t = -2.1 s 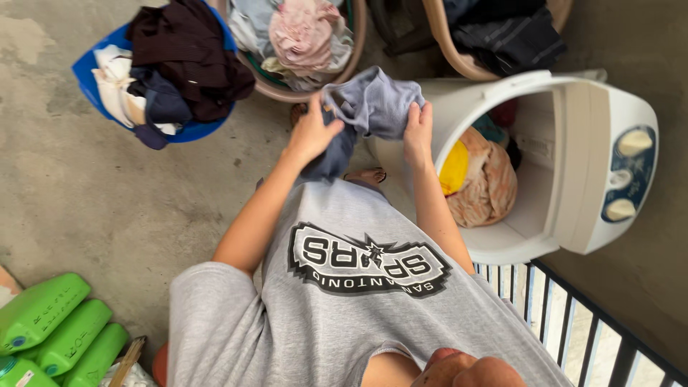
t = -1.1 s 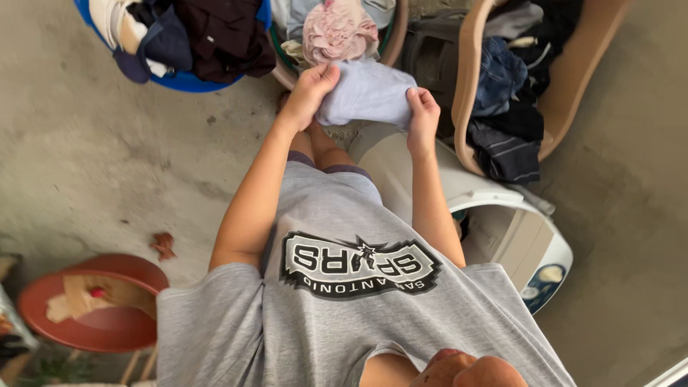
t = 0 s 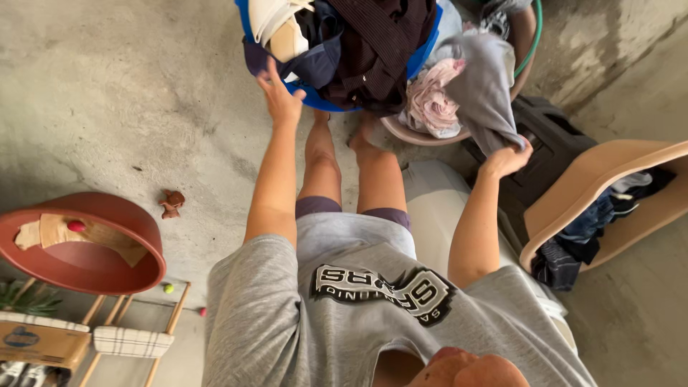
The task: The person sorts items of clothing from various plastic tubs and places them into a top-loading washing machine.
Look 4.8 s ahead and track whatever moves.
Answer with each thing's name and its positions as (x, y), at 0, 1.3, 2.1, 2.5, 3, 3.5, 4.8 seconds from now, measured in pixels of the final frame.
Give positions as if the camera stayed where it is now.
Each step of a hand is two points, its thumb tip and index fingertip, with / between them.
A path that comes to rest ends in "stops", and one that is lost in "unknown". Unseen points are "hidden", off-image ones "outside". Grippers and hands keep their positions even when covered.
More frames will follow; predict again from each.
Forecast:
lavender-gray garment: (486, 86) (411, 34) outside stops
orange patterned cloth: (456, 277) (456, 277) (456, 277) (429, 241) (464, 301) (500, 332) hidden
left hand: (304, 96)/(272, 63) (293, 57)/(236, 26) (371, 198)/(388, 176) (443, 256)/(454, 254) (413, 270)/(471, 270) (487, 287)/(497, 274) unknown
right hand: (506, 138)/(519, 131) (409, 15)/(416, 7) (416, 228)/(425, 224) (411, 238)/(419, 241) (430, 289)/(443, 287) (447, 314)/(488, 330) (394, 199)/(400, 201)

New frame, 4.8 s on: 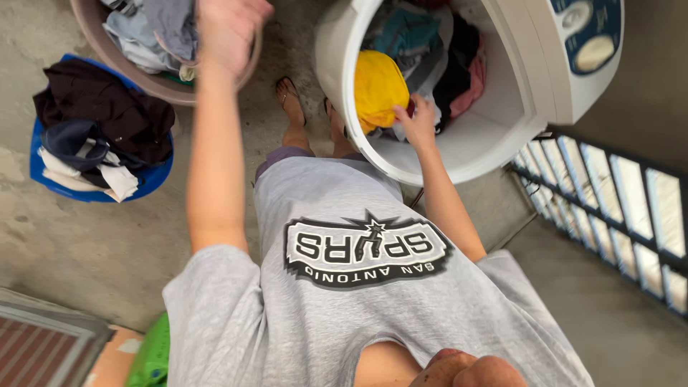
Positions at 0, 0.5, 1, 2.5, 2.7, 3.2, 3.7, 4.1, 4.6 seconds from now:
yellow garment: (378, 89) (388, 79) (343, 61) (143, 142) (152, 130) (203, 131) (134, 115) (159, 118) (180, 78)
bright pink garment: hidden (402, 118) (503, 115) (223, 109) (221, 83) (161, 83) (147, 73) (144, 50) (208, 17)
dark magenta garment: hidden (430, 89) (475, 87) (384, 93) (339, 62) (247, 23) hidden hidden hidden
right hand: (395, 108)/(405, 100) (415, 100)/(423, 78) (491, 106)/(485, 89) (397, 72)/(393, 66) (368, 70)/(360, 50) outside outside (147, 3)/(145, 22) (210, 9)/outside

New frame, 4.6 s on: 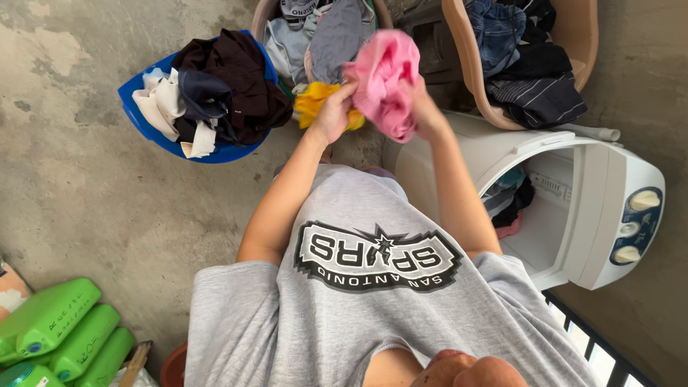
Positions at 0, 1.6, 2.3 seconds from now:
yellow garment: (320, 105) (291, 56) (324, 115)
left hand: (350, 83)/(368, 84) (263, 50)/(279, 45) (277, 98)/(252, 33)
right hand: (399, 82)/(396, 68) (364, 47)/(367, 39) (376, 144)/(366, 138)

